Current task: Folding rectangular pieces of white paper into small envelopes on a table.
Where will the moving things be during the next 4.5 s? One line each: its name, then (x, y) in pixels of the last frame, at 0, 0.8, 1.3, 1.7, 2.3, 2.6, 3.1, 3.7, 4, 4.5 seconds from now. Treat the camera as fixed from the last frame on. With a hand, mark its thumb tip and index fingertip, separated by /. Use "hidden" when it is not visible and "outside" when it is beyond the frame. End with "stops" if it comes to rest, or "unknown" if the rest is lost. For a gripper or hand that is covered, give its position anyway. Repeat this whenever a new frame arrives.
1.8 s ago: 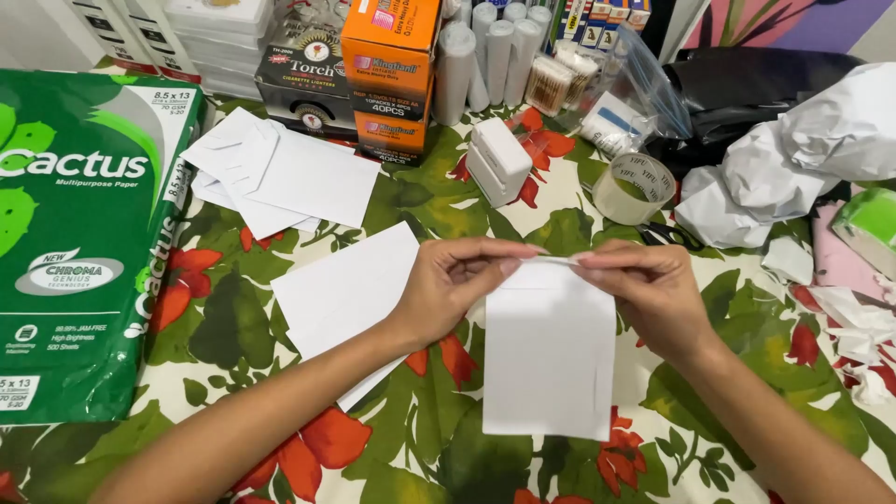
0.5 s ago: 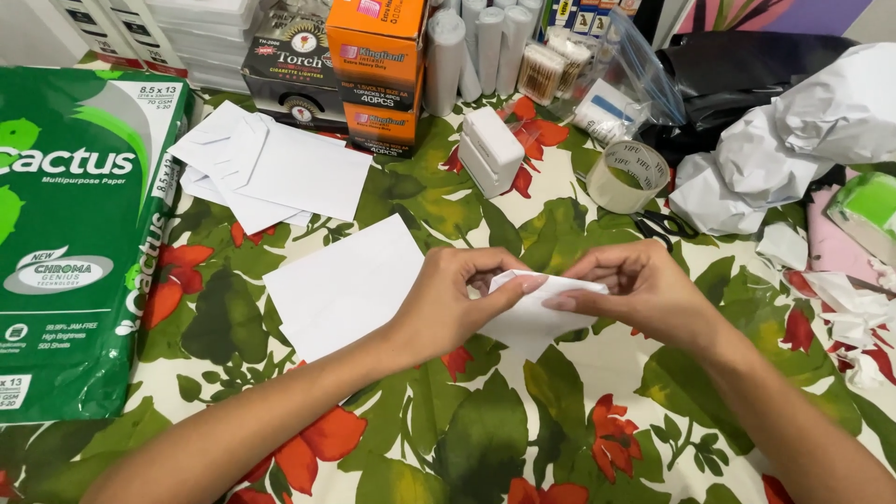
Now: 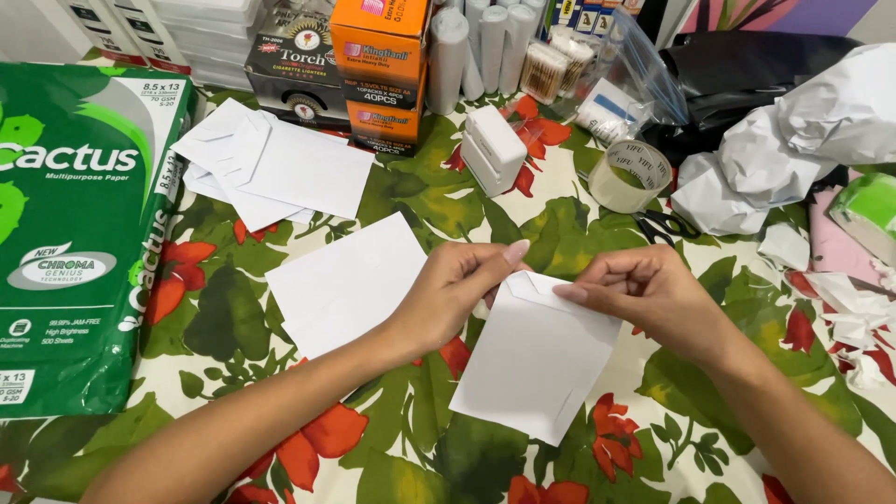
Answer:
white paper envelope with folded corners: (536, 358) (541, 355) (541, 357) (547, 364) (542, 362) (541, 361) (536, 396) (531, 371) (523, 378) (509, 333)
left hand: (522, 250)/(532, 292) (522, 287)/(531, 289) (529, 286)/(537, 306) (538, 299)/(545, 297) (538, 278)/(529, 307) (540, 284)/(528, 309) (542, 321)/(544, 335) (540, 294)/(533, 318) (541, 310)/(534, 327) (511, 268)/(519, 280)
right hand: (567, 293)/(568, 309) (570, 293)/(572, 306) (560, 305)/(565, 307) (559, 308)/(567, 315) (553, 310)/(555, 311) (556, 307)/(557, 307) (551, 333)/(548, 332) (560, 331)/(562, 323) (549, 336)/(552, 330) (605, 291)/(602, 299)

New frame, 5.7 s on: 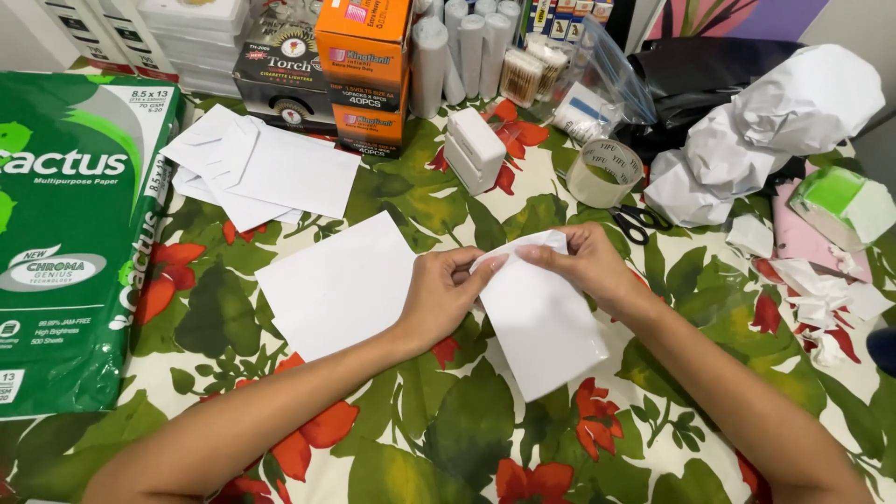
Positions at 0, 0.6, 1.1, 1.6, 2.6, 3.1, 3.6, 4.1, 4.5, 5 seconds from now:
white paper envelope with folded corners: (540, 316) (540, 321) (537, 321) (550, 328) (565, 322) (572, 318) stops
small strip of clear tape: hidden hidden hidden hidden (512, 129) (508, 115) (508, 113) (536, 284) (532, 285) (521, 286)
left hand: (499, 261)/(505, 272) (496, 264)/(505, 274) (489, 266)/(499, 273) (502, 274)/(500, 282) (505, 307)/(501, 263) (472, 253)/(483, 203) (491, 205)/(480, 133) (501, 327)/(510, 284) (512, 365)/(517, 315) (514, 369)/(516, 315)
right hand: (512, 254)/(522, 260) (524, 245)/(520, 253) (509, 259)/(514, 253) (519, 259)/(513, 266) (517, 121)/(521, 146) (516, 112)/(521, 111) (517, 114)/(523, 121) (549, 284)/(545, 275) (540, 292)/(539, 273) (527, 283)/(531, 265)

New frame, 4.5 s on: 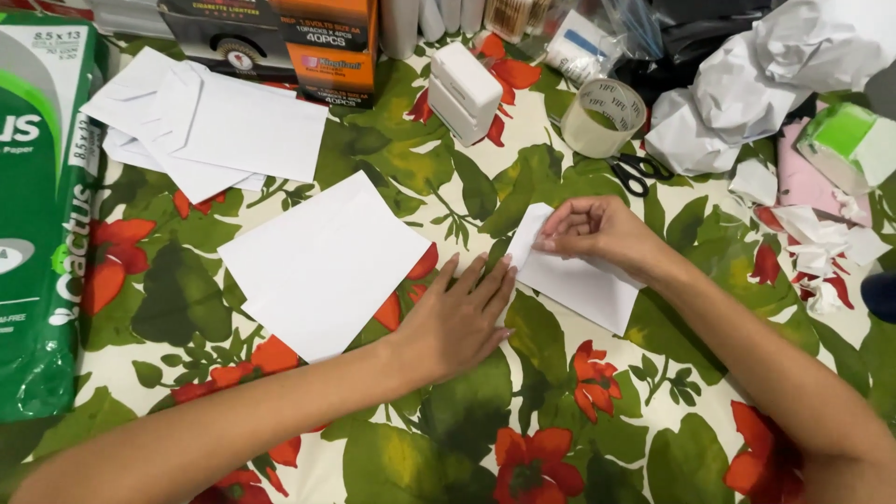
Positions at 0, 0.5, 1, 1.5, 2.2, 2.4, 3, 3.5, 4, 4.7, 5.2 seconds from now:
right hand: (538, 254)/(536, 233) (523, 244)/(527, 224) (527, 246)/(531, 227) (526, 249)/(529, 228) (532, 251)/(535, 232) (532, 246)/(539, 225) (523, 243)/(549, 198) (524, 223)/(551, 187) (526, 231)/(553, 180) (532, 225)/(534, 196) (566, 230)/(565, 198)

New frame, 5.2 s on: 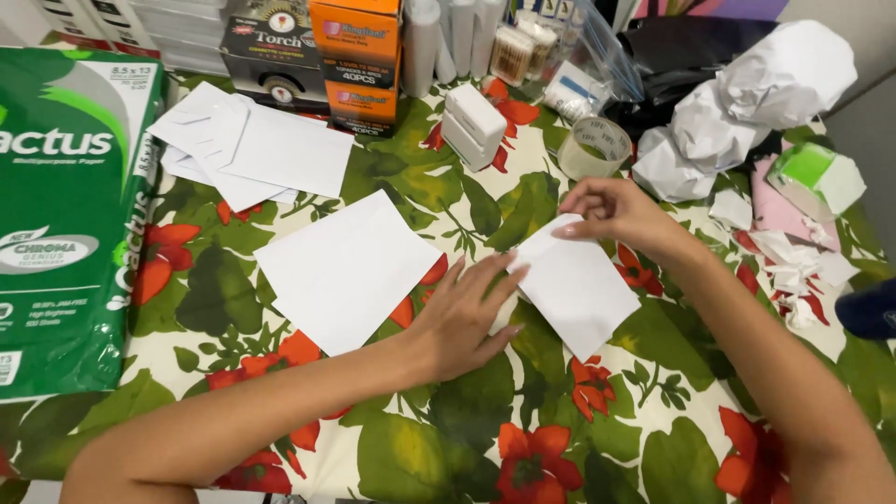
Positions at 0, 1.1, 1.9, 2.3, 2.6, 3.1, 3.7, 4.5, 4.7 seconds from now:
white paper envelope with folded corners: (574, 286) (292, 148) stops
white rectangular folded paper: (347, 270) (358, 270) (525, 291) (528, 296) (532, 305) (534, 285) (527, 291) (506, 287) (503, 284)
left hand: (514, 327)/(524, 270) (394, 271)/(332, 216) (511, 228)/(506, 231) (495, 241)/(495, 238) (494, 240)/(499, 232) (494, 212)/(501, 231) (516, 236)/(518, 213) (519, 239)/(510, 237) (510, 239)/(507, 234)
right hand: (561, 238)/(559, 211) (573, 313)/(559, 305) (559, 253)/(558, 249) (553, 253)/(551, 245) (559, 248)/(552, 237) (587, 241)/(575, 235) (601, 207)/(563, 192) (519, 218)/(521, 212) (515, 225)/(519, 218)

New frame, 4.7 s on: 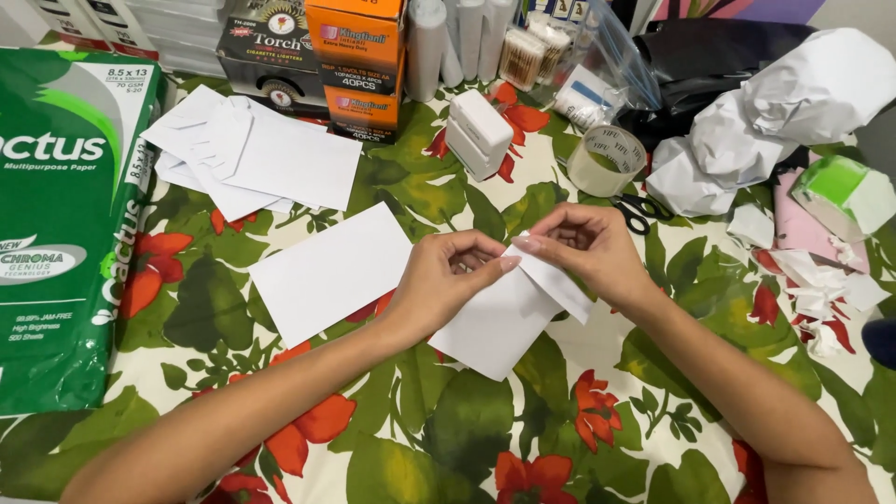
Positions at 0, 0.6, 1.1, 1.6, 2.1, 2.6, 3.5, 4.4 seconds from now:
white rectangular folded paper: (505, 308) (515, 313) (508, 324) (518, 321) (508, 313) (494, 302) (487, 319) (473, 299)
left hand: (513, 265)/(511, 258) (524, 267)/(527, 261) (521, 280)/(530, 272) (523, 300)/(524, 278) (518, 265)/(519, 265) (507, 254)/(512, 253) (506, 265)/(506, 269) (477, 222)/(473, 215)
right hand: (520, 249)/(524, 240) (533, 251)/(540, 242) (537, 252)/(539, 252) (539, 255)/(543, 252) (544, 240)/(529, 235) (527, 260)/(529, 265) (519, 279)/(520, 279) (536, 263)/(534, 270)

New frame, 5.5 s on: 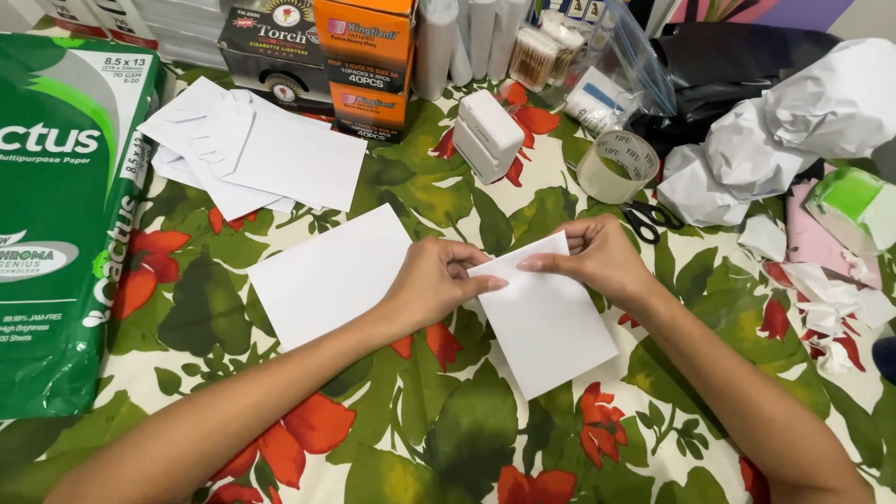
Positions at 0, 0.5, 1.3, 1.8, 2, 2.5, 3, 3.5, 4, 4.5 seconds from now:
white rectangular folded paper: (543, 316) (532, 280) (540, 293) (539, 295) (555, 304) (553, 294) (536, 334) (548, 333) (542, 352) (550, 326)
left hand: (492, 286)/(489, 273) (491, 261)/(487, 258) (497, 272)/(492, 268) (504, 284)/(501, 269) (505, 282)/(501, 274) (504, 270)/(503, 270) (502, 285)/(506, 286) (513, 282)/(520, 281) (506, 288)/(516, 290) (507, 275)/(519, 274)
right hand: (528, 270)/(534, 257) (557, 213)/(567, 191) (548, 231)/(551, 226) (540, 241)/(547, 238) (549, 234)/(555, 231) (543, 238)/(554, 231) (537, 290)/(534, 257) (554, 268)/(551, 256) (530, 291)/(528, 281) (571, 273)/(569, 273)

